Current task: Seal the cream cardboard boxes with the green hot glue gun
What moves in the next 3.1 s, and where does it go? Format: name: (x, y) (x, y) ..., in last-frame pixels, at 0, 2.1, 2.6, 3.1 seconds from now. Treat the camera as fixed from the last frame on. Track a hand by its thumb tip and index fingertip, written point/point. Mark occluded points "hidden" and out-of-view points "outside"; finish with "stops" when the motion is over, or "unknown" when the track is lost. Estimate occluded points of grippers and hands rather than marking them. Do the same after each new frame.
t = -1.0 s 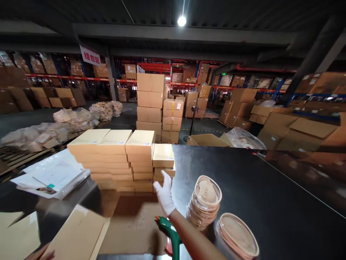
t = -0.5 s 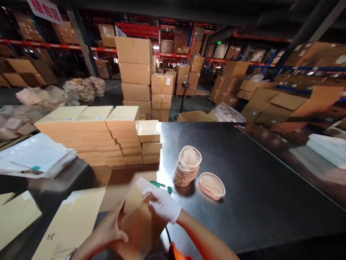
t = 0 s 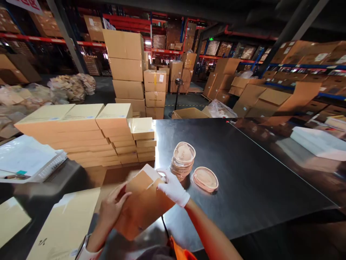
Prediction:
green hot glue gun: hidden hidden (160, 194) (151, 189)
cream cardboard box: (142, 202) (135, 222) (135, 224) (130, 229)
left hand: (134, 197)/(129, 185) (129, 211)/(132, 203) (121, 215)/(122, 207) (107, 208)/(115, 201)

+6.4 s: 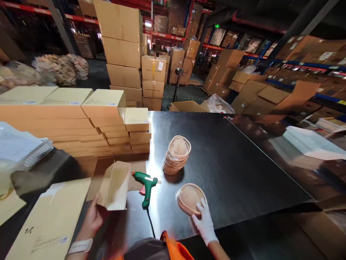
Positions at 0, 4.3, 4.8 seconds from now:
green hot glue gun: (145, 183) hidden (140, 189)
cream cardboard box: (115, 186) (114, 231) (114, 229)
left hand: (105, 191)/(108, 188) (104, 225)/(100, 212) (98, 228)/(92, 215)

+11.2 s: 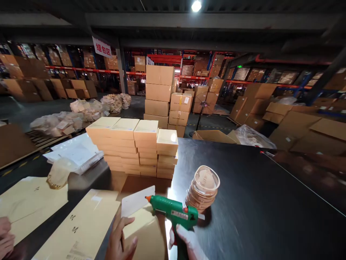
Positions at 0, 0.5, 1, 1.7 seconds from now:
green hot glue gun: (174, 212) (165, 206) (156, 200) (156, 200)
cream cardboard box: (144, 235) (149, 233) (152, 251) (154, 256)
left hand: (133, 234)/(131, 221) (133, 214)/(137, 210) (141, 209)/(142, 209) (147, 208)/(147, 216)
right hand: (179, 215)/(173, 230) (172, 202)/(164, 193) (159, 209)/(158, 207) (163, 208)/(163, 207)

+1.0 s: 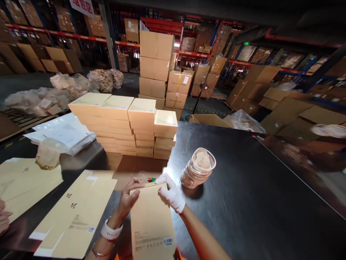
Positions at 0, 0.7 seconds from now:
left hand: (140, 189)/(141, 188) (146, 187)/(146, 193)

